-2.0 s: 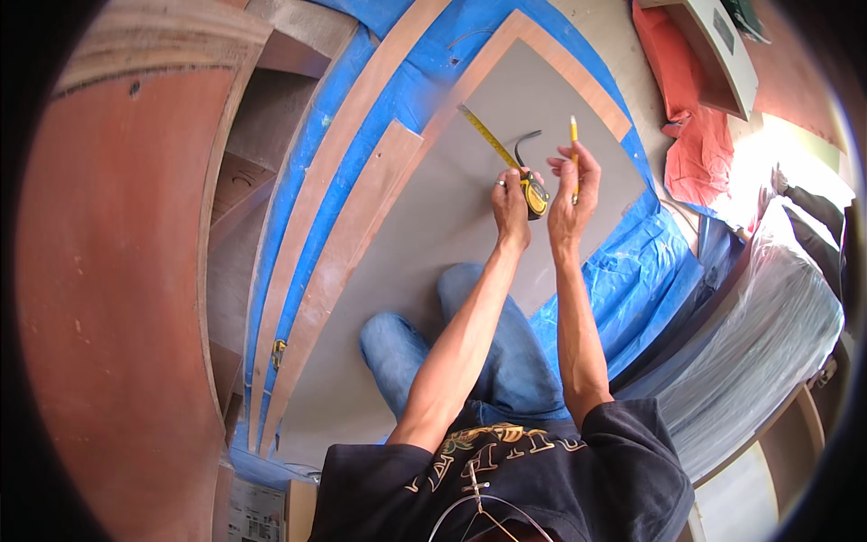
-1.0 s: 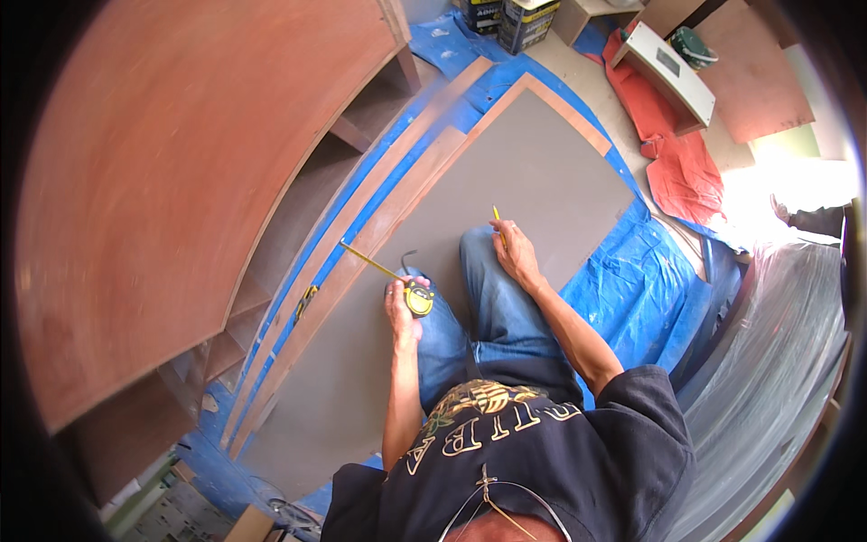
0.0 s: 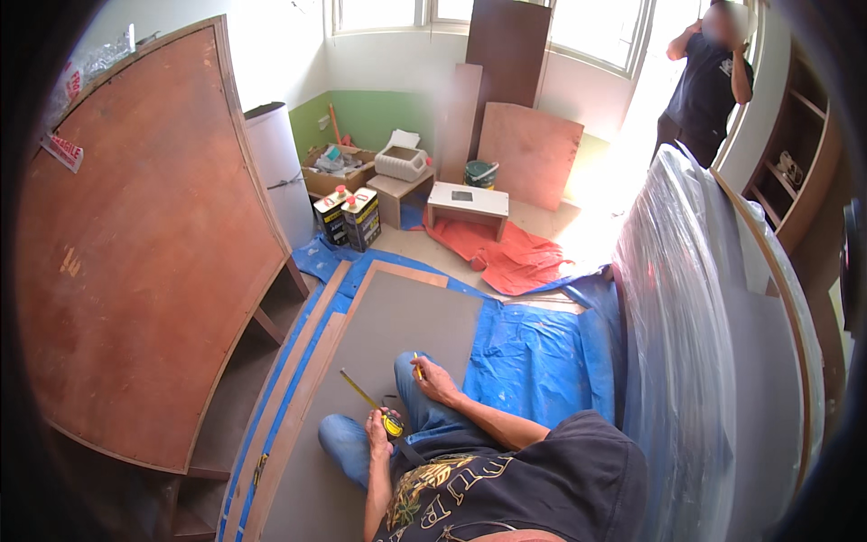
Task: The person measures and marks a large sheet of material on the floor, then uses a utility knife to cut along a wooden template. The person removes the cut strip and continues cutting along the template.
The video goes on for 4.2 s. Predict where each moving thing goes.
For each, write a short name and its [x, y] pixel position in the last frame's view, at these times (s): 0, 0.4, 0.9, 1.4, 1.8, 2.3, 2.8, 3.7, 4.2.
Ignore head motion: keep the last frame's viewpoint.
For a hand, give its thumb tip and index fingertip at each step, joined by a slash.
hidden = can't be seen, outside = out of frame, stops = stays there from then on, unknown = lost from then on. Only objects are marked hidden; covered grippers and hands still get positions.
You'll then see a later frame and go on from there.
yellow and black tape measure: [392, 423] [387, 419] [389, 415] [388, 411] [389, 412] [393, 401] [389, 414] stops
yellow pencil: [417, 369] [400, 373] [402, 366] [403, 364] [403, 362] [407, 361] [404, 363] stops
left hand: [376, 410]/[385, 409] [372, 406]/[380, 407] [374, 402]/[382, 402] [376, 400]/[384, 400] [374, 399]/[382, 400] [390, 394]/[395, 397] [381, 398]/[387, 399] stops
right hand: [414, 370]/[415, 362] [395, 373]/[393, 365] stops

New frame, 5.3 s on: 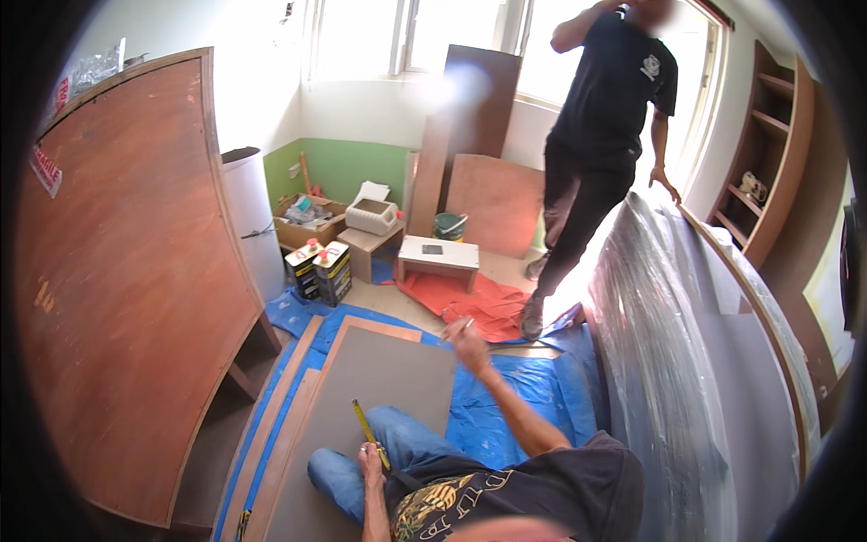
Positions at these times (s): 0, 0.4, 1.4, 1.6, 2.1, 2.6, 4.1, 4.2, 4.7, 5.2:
yellow and black tape measure: [382, 458] [455, 351] [434, 382] [406, 406] [378, 450] [379, 449] [376, 376] [377, 371] [374, 351] [386, 338]
yellow pencil: [463, 328] [547, 205] [467, 313] [440, 409] [400, 414] [469, 526] [384, 369] [383, 358] [370, 330] [369, 304]
left hand: [372, 442]/[377, 443] [464, 329]/[454, 297] [426, 356]/[431, 341] [390, 383]/[394, 374] [360, 437]/[371, 438] [356, 438]/[368, 434] [368, 367]/[361, 369] [367, 358]/[360, 362] [370, 350]/[374, 352] [371, 337]/[376, 335]
right hand: [453, 330]/[449, 330] [537, 220]/[512, 189] [466, 321]/[456, 302] [436, 420]/[431, 412] [394, 419]/[395, 417] outside/[362, 537] [377, 375]/[385, 378] [377, 363]/[384, 366] [367, 337]/[372, 343] [365, 291]/[364, 305]

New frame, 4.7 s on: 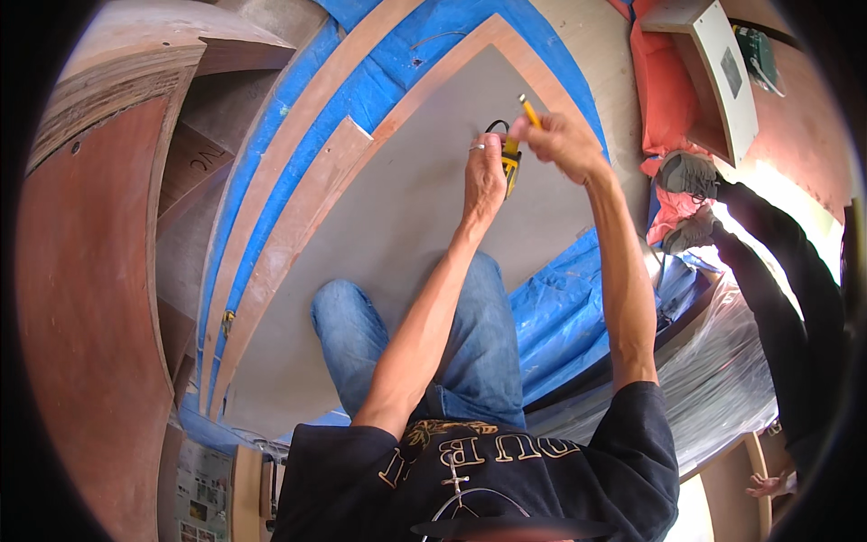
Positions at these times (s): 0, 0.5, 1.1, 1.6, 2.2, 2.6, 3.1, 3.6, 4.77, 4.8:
yellow and black tape measure: [509, 163] [545, 111] [537, 113] [525, 108] [523, 108] [524, 107] [523, 107] [522, 106] [533, 116] [535, 115]
yellow pencil: [532, 115] [579, 73] [540, 102] [528, 97] [526, 96] [527, 96] [526, 96] [527, 97] [535, 107] [538, 113]
left hand: [501, 146]/[506, 143] [518, 85]/[530, 85] [516, 92]/[531, 89] [519, 101]/[533, 100] [518, 103]/[532, 104] [517, 104]/[531, 104] [517, 105]/[530, 106] [516, 105]/[529, 106] [516, 94]/[529, 98] [516, 93]/[529, 97]
right hand: [517, 132]/[518, 140] [595, 44]/[560, 52] [527, 93]/[525, 82] [519, 91]/[520, 84] [516, 90]/[518, 85] [516, 90]/[518, 85] [516, 90]/[518, 85] [518, 90]/[518, 85] [523, 95]/[523, 87] [526, 97]/[526, 88]

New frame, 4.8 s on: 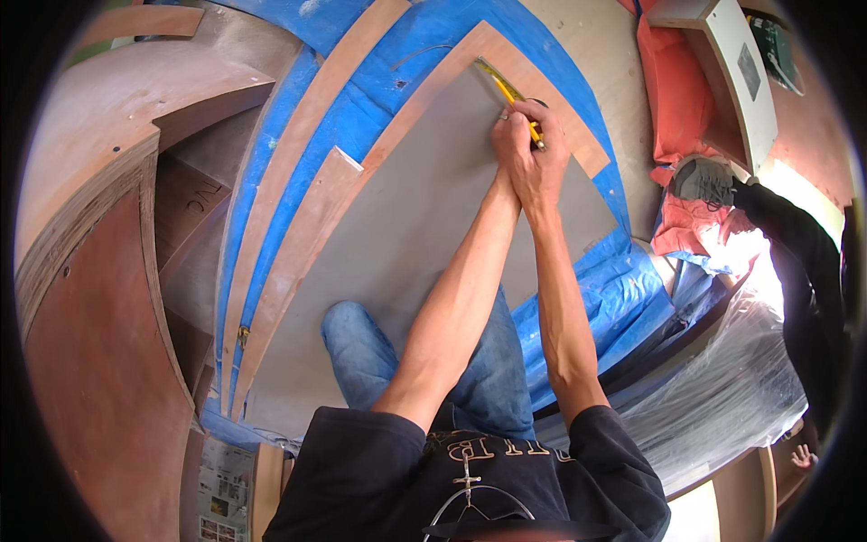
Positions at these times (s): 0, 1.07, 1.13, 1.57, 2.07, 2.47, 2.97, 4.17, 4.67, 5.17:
yellow and black tape measure: [535, 127] [377, 282] [363, 301] [332, 423] [325, 428] [258, 427] hidden hidden hidden hidden
yellow pencil: [532, 133] outside outside hidden hidden hidden hidden hidden hidden hidden
wide plywood template strip: [271, 298] [271, 298] [271, 298] [271, 298] [271, 298] [271, 298] [271, 298] [309, 299] [345, 283] [333, 288]
left hand: [514, 104]/[528, 107] [341, 268]/[356, 250] [326, 290]/[341, 272] [304, 434]/[304, 413] [300, 439]/[300, 423] [239, 441]/[238, 424] [168, 414]/[166, 413] [259, 380]/[260, 369] [293, 373]/[295, 362] [302, 349]/[306, 334]
right hand: [519, 116]/[519, 106] outside unknown

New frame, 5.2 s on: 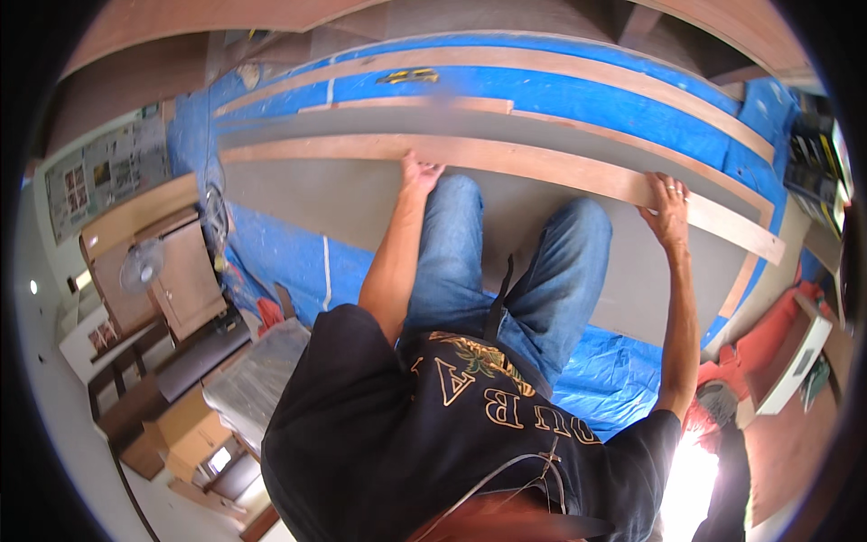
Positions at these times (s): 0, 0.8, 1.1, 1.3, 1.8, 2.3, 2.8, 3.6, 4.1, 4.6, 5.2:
wide plywood template strip: [494, 154] [463, 140] [477, 138] [510, 144] [558, 159] [557, 157] [556, 155] [462, 139] stops
left hand: [408, 148]/[423, 145] [440, 140]/[455, 143] [435, 144]/[432, 143] [423, 146]/[420, 120] [426, 150]/[437, 118] [425, 149]/[435, 118] [428, 149]/[437, 118] [366, 120]/[355, 139] [371, 120]/[352, 138] [371, 118]/[351, 135] [371, 117]/[350, 131]
right hand: [643, 204]/[651, 172] [657, 207]/[663, 173] [660, 200]/[666, 168] [656, 206]/[667, 175] [651, 205]/[662, 177] [650, 202]/[661, 175] [652, 203]/[662, 174] [667, 208]/[672, 176] stops

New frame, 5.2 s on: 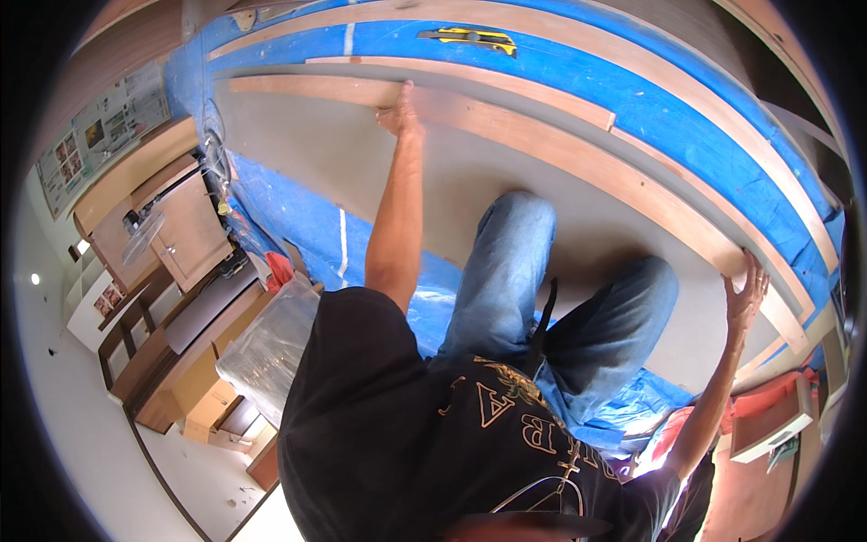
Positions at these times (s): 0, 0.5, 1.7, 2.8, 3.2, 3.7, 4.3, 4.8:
wide plywood template strip: [535, 138] [592, 166] [597, 175] [518, 132] [477, 117] [495, 123] [511, 133] [499, 125]
yellow and black utility knife: [470, 38] [470, 38] [470, 38] [470, 38] [470, 38] [461, 38] [469, 49] [423, 68]
left hand: [410, 81]/[379, 93] [401, 84]/[385, 88] [399, 81]/[379, 100] [399, 105]/[380, 109] [415, 97]/[397, 97] stops

